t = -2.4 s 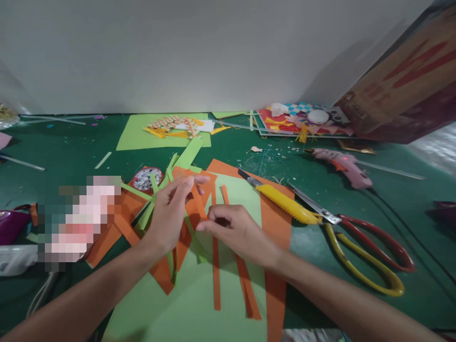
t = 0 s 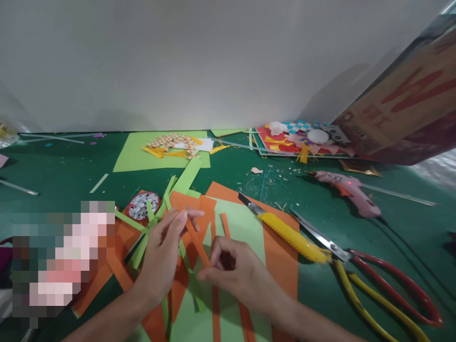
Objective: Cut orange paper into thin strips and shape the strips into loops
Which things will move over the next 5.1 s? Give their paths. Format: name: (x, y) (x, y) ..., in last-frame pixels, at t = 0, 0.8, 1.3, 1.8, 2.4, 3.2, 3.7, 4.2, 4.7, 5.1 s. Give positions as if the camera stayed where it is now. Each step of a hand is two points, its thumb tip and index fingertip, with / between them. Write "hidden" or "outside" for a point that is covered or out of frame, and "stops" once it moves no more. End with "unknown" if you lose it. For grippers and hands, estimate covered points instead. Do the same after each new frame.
thin orange paper strip: (197, 242) (195, 242) (192, 239) (194, 239) (216, 260) (217, 276) (208, 267) (209, 264) (210, 268) (212, 270)
left hand: (185, 210)/(201, 215) (182, 210)/(198, 219) (179, 209)/(196, 213) (184, 210)/(200, 218) (223, 248)/(224, 276) (225, 242)/(230, 264) (217, 232)/(225, 254) (222, 235)/(226, 265) (222, 238)/(228, 267) (224, 240)/(231, 273)
right hand: (197, 272)/(218, 270) (195, 268)/(217, 267) (197, 265)/(211, 267) (214, 251)/(212, 240) (222, 242)/(223, 248) (224, 247)/(222, 256) (235, 235)/(210, 235) (228, 237)/(213, 237) (225, 241)/(224, 251) (223, 241)/(229, 254)

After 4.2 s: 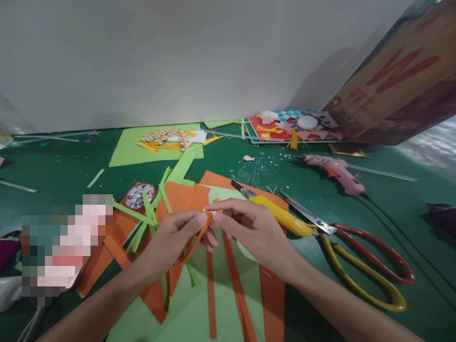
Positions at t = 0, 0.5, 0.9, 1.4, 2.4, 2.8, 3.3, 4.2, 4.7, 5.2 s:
thin orange paper strip: (197, 238) (199, 241) (200, 243) (200, 245) (214, 224) (214, 218) (218, 217) (228, 206) stops
left hand: (209, 212)/(213, 239) (210, 216)/(216, 241) (212, 217)/(219, 245) (210, 218)/(216, 240) (217, 229)/(221, 254) (215, 228)/(220, 254) (215, 231)/(219, 256) (213, 227)/(218, 255) stops
right hand: (214, 213)/(201, 215) (211, 216)/(212, 226) (209, 216)/(215, 228) (212, 214)/(214, 224) (218, 208)/(225, 220) (210, 215)/(221, 223) (218, 205)/(235, 222) (236, 188)/(254, 209) (239, 187)/(258, 209) (240, 185)/(256, 207)

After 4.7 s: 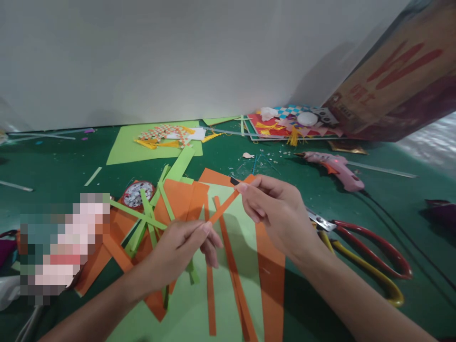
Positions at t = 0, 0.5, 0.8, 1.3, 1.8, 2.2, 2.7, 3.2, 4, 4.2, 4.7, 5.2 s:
thin orange paper strip: (227, 203) (226, 204) (212, 222) (203, 234) (201, 242) (199, 240) (198, 239) (199, 241) (199, 243) (199, 244) (199, 247) (197, 248)
left hand: (210, 224)/(218, 254) (210, 226)/(216, 254) (205, 210)/(217, 241) (210, 214)/(213, 238) (211, 213)/(217, 237) (209, 212)/(214, 236) (206, 210)/(213, 231) (208, 213)/(215, 231) (211, 215)/(212, 232) (212, 217)/(212, 236) (212, 218)/(214, 235) (212, 219)/(217, 231)
right hand: (238, 184)/(257, 206) (239, 182)/(255, 204) (213, 205)/(234, 222) (207, 215)/(221, 229) (211, 212)/(217, 225) (208, 215)/(213, 229) (215, 210)/(201, 208) (215, 211)/(202, 212) (213, 213)/(216, 219) (215, 214)/(217, 221) (215, 214)/(207, 212) (213, 214)/(201, 216)

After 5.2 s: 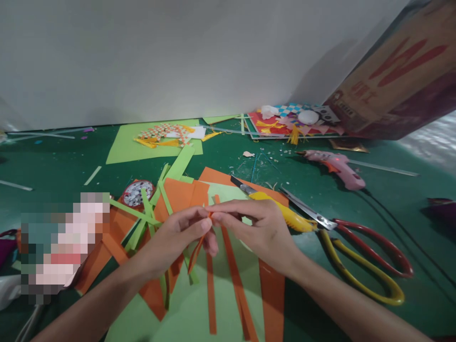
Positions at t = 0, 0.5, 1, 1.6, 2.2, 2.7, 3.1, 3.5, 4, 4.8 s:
thin orange paper strip: (197, 247) (198, 247) (199, 247) (210, 231) (220, 219) (227, 211) (230, 208) (218, 214) (204, 245) (202, 245)
left hand: (212, 218)/(217, 230) (213, 217)/(215, 231) (214, 219)/(214, 234) (214, 223)/(222, 242) (217, 225)/(217, 246) (218, 229)/(218, 249) (220, 232)/(220, 251) (220, 228)/(218, 244) (213, 223)/(217, 243) (215, 222)/(215, 243)
right hand: (213, 213)/(201, 215) (217, 211)/(203, 214) (214, 212)/(210, 222) (216, 207)/(225, 217) (234, 192)/(237, 197) (241, 185)/(247, 193) (248, 179)/(252, 187) (226, 196)/(231, 204) (212, 211)/(222, 221) (208, 218)/(216, 225)

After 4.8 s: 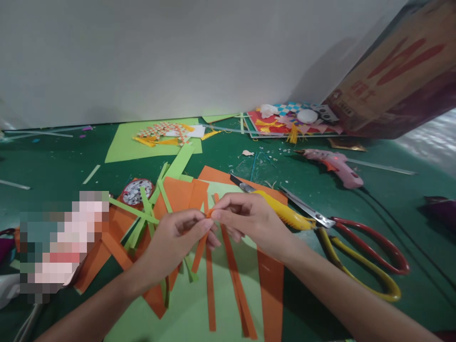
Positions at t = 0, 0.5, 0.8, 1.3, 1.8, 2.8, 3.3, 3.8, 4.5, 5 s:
thin orange paper strip: (202, 243) (211, 244) (211, 247) (215, 242) (219, 238) (223, 236) (220, 232) (210, 224) (220, 217) (226, 210)
left hand: (215, 220)/(214, 241) (213, 216)/(221, 239) (216, 218)/(223, 240) (221, 230)/(217, 248) (228, 243)/(222, 259) (232, 287)/(231, 266) (231, 280)/(243, 247) (220, 224)/(221, 240) (224, 231)/(225, 253) (226, 233)/(226, 257)
right hand: (207, 216)/(216, 223) (212, 213)/(216, 224) (211, 211)/(218, 221) (218, 201)/(223, 210) (222, 197)/(228, 209) (224, 197)/(229, 208) (225, 194)/(232, 206) (214, 207)/(224, 220) (227, 192)/(237, 203) (237, 183)/(261, 200)

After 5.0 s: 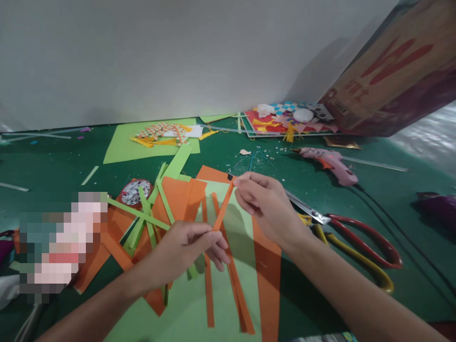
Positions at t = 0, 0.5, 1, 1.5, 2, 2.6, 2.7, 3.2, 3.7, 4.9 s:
thin orange paper strip: (223, 208) (223, 209) (224, 212) (224, 213) (225, 214) (224, 212) (223, 211) (200, 218) (190, 197) hidden
thin orange paper strip: (207, 264) (207, 264) (207, 264) (207, 264) (207, 264) (207, 264) (207, 264) (207, 264) (207, 264) (210, 226)
left hand: (222, 231)/(223, 255) (223, 235)/(218, 266) (221, 241)/(227, 270) (220, 241)/(231, 263) (224, 245)/(231, 276) (221, 240)/(228, 277) (218, 237)/(228, 274) (207, 209)/(208, 226) (192, 198)/(186, 193) (207, 236)/(230, 236)
right hand: (233, 182)/(257, 198) (234, 182)/(254, 198) (233, 182)/(251, 197) (233, 183)/(248, 197) (231, 184)/(247, 197) (232, 184)/(246, 196) (232, 183)/(246, 195) (213, 196)/(210, 200) (204, 210)/(199, 202) (217, 185)/(224, 162)

